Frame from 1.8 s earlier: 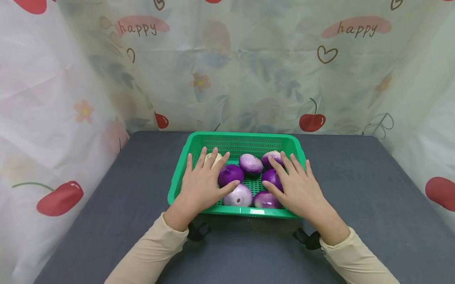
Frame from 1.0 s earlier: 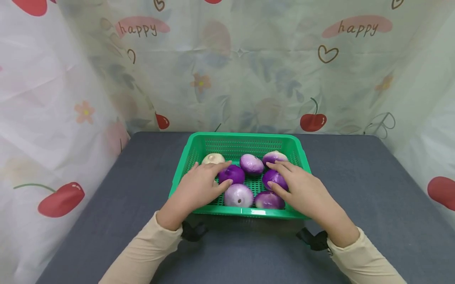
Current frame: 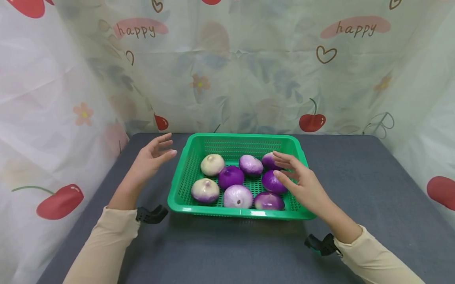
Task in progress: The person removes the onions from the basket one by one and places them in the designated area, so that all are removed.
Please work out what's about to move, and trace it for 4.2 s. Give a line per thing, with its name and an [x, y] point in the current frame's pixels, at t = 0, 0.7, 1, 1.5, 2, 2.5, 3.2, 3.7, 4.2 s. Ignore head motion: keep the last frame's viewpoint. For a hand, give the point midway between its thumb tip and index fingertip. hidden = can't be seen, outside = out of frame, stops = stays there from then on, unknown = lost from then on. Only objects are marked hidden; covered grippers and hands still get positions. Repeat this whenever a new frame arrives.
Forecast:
cream-topped purple onion: [269, 202] [269, 202] [269, 202] [267, 201] [268, 201] [267, 201] [268, 201] [276, 177] [318, 148]
left hand: [177, 143] [184, 156] stops
right hand: [271, 163] [257, 180] [256, 183] [255, 191] [257, 196] [257, 197] [257, 197] [266, 172] [310, 147]

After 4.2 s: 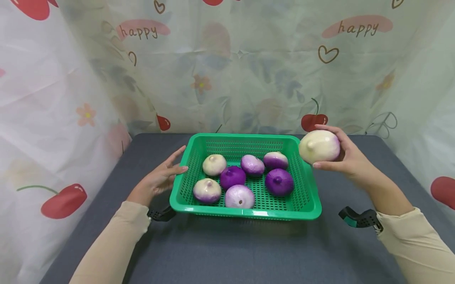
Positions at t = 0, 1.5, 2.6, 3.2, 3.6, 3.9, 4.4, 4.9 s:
cream-topped purple onion: [319, 148] [323, 156] stops
right hand: [311, 147] [319, 154] [320, 153] [320, 153] [323, 139] [303, 123] [247, 169] [238, 183]

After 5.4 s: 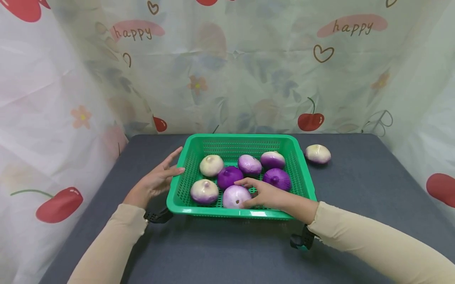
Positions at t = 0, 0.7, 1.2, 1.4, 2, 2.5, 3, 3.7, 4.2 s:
purple onion with pale underside: [237, 198] [238, 195] [239, 179] [241, 177] [263, 163] [297, 144] [325, 128] [354, 138] [347, 150]
right hand: [237, 193] [239, 190] [240, 175] [242, 173] [265, 150] [296, 141] [322, 128] [349, 134] [346, 148]

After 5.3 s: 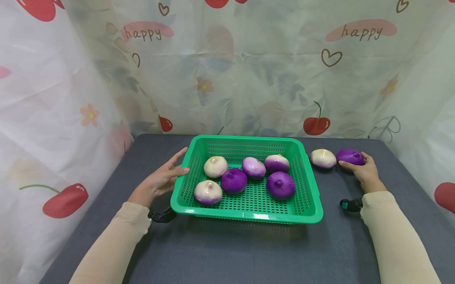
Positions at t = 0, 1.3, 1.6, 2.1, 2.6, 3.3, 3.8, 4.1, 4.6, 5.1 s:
deep purple onion: [281, 185] [281, 185] [281, 185] [281, 185] [281, 185] [264, 198] [264, 202] [264, 202] [270, 178] [325, 149]
right hand: [347, 155] [350, 119] [324, 122] [278, 153] [268, 165] [260, 193] [260, 200] [260, 200] [269, 174] [325, 146]

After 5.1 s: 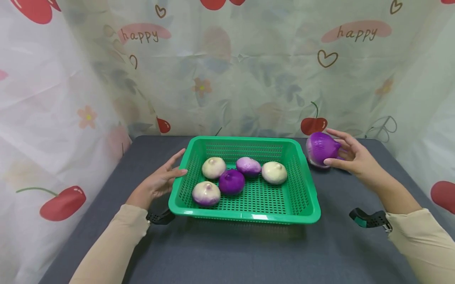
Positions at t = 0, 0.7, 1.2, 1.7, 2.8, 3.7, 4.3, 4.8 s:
deep purple onion: [322, 149] [372, 134] [381, 144] [381, 159] hidden hidden [377, 163] [377, 163]
right hand: [321, 146] [372, 132] [379, 141] [380, 157] unknown

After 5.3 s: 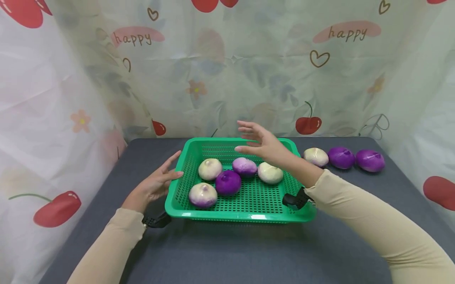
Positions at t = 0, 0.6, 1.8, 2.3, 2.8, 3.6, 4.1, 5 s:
deep purple onion: [228, 183] [228, 183] [231, 201] [231, 201] [231, 201] [263, 139] [310, 141] [323, 178]
right hand: [238, 136] [220, 163] [230, 197] [230, 197] [231, 197] [264, 137] [312, 137] [322, 171]

